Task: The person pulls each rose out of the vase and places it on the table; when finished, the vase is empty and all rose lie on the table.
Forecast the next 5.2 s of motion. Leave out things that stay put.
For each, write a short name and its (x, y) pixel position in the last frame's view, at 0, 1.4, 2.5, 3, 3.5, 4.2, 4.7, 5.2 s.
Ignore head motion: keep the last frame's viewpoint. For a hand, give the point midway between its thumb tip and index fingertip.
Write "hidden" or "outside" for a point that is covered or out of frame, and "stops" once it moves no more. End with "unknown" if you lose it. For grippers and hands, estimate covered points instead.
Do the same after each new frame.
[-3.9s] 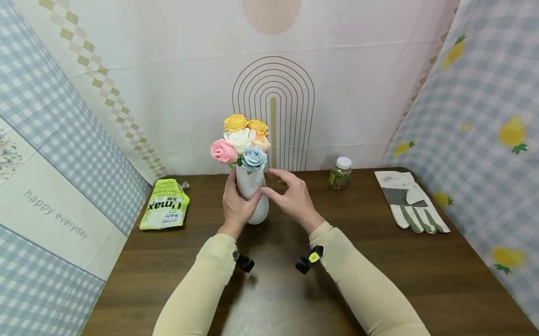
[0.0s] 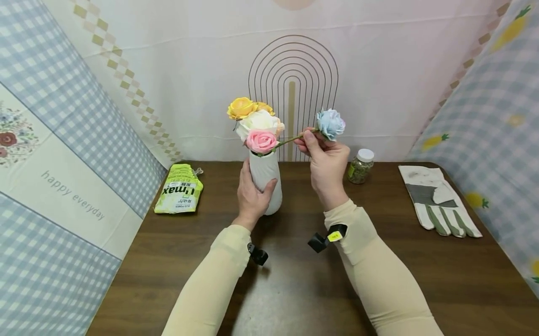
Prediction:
light blue rose: (330, 124) (420, 166) (390, 169) (386, 184) stops
right hand: (308, 131) (394, 170) (396, 180) (388, 194) (385, 198) (391, 198) stops

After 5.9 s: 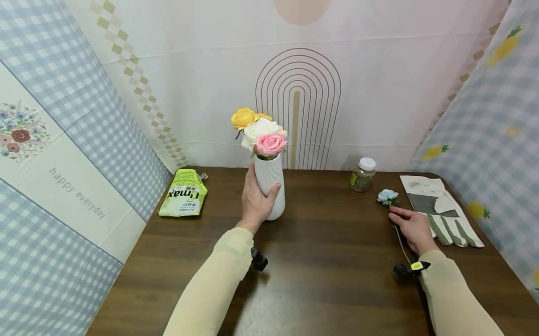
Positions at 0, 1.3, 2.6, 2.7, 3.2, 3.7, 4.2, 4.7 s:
pink rose: (271, 145) (271, 145) (269, 146) (270, 145) (294, 119) (316, 121) (320, 126) (332, 125)
right hand: (392, 209) (340, 162) (270, 163) (269, 160) (280, 138) (286, 141) (288, 144) (297, 140)

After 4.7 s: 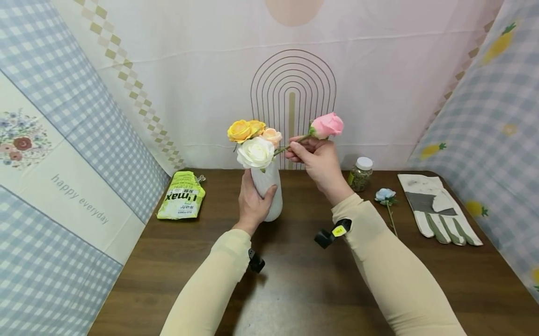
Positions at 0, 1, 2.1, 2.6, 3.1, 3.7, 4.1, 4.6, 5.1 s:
pink rose: (327, 126) (421, 119) (432, 143) (407, 147) (377, 160) (364, 180) (362, 188) (367, 192) (369, 194)
right hand: (292, 142) (366, 127) (396, 162) (395, 169) (381, 184) (371, 204) (374, 211) (376, 215) (377, 217)

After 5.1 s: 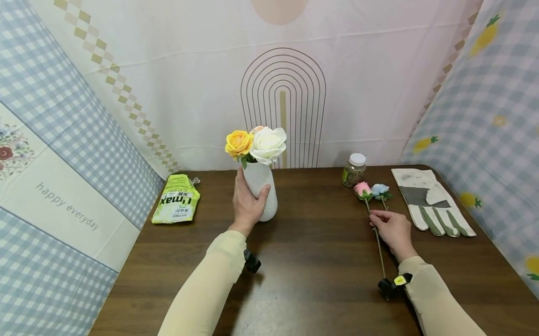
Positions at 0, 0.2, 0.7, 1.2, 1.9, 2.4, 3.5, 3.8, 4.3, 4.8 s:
white rose: (268, 145) (268, 145) (268, 145) (268, 145) (268, 145) (268, 145) (265, 144) (264, 143) (283, 123) (298, 129)
left hand: (258, 174) (257, 174) (257, 174) (257, 174) (258, 174) (253, 167) (255, 152) stops
right hand: (372, 213) (372, 213) (373, 213) (377, 209) (337, 186) (294, 173) (266, 161) (267, 158) (271, 138) (268, 144)

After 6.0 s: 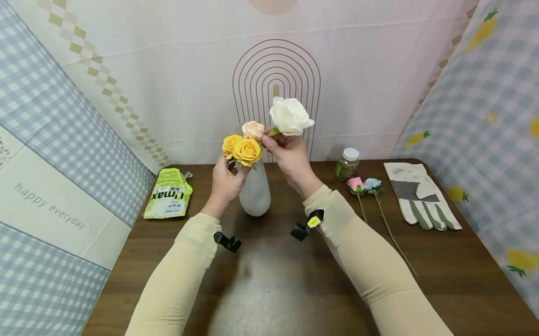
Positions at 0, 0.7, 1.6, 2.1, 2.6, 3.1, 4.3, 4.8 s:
white rose: (291, 117) (302, 115) (309, 110) (310, 105) (304, 98) (307, 102) (337, 118) (386, 116)
right hand: (266, 135) (264, 138) (270, 135) (271, 131) (270, 134) (270, 136) (287, 133) (328, 124)

